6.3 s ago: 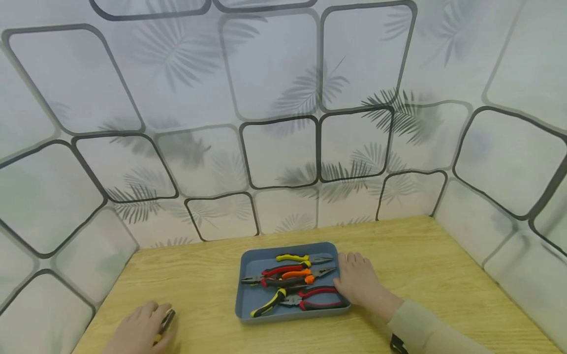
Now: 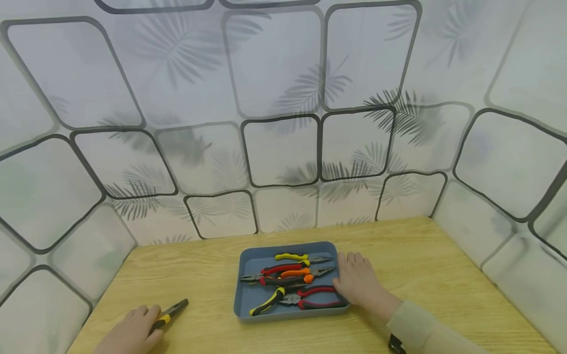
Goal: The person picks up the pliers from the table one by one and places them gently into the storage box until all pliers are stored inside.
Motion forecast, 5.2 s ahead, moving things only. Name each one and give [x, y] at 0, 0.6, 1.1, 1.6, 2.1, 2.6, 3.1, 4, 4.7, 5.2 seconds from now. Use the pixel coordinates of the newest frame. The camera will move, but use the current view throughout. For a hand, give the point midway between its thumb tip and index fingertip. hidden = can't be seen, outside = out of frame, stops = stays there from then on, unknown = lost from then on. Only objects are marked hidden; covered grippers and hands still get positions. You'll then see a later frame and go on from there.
yellow and black combination pliers: [163, 320] [166, 317] [172, 313] [178, 307] [186, 301] [195, 297] [204, 293] [214, 290] [228, 285] [241, 281]
left hand: [163, 325] [166, 321] [170, 319] [177, 313] [183, 309] [192, 305] [201, 299] [210, 297] [223, 289] [235, 284]

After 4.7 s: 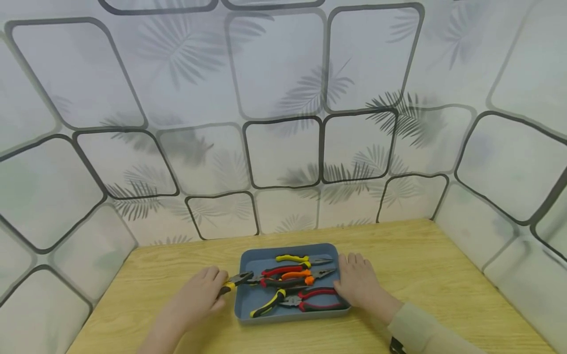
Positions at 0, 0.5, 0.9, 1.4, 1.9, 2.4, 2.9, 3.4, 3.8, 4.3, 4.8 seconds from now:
yellow and black combination pliers: [229, 286] [242, 282] [249, 280] [256, 279] [263, 278] [267, 275] [273, 274] [277, 273] [284, 271] [288, 271] [291, 271]
left hand: [224, 290] [236, 286] [242, 284] [249, 282] [257, 280] [261, 277] [267, 274] [271, 274] [277, 273] [283, 273] [286, 272]

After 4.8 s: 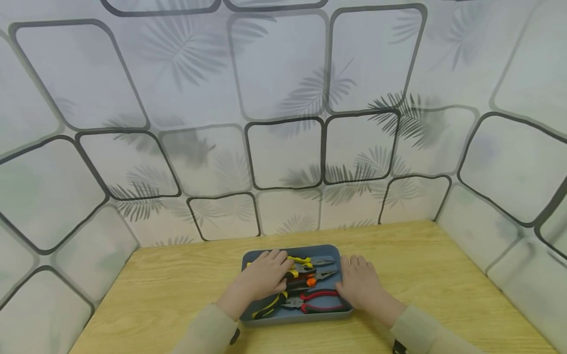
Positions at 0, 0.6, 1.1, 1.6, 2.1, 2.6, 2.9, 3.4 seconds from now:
left hand: [288, 273] [289, 274] [291, 264] [289, 264] [279, 268] [264, 272] [258, 276] [250, 282]

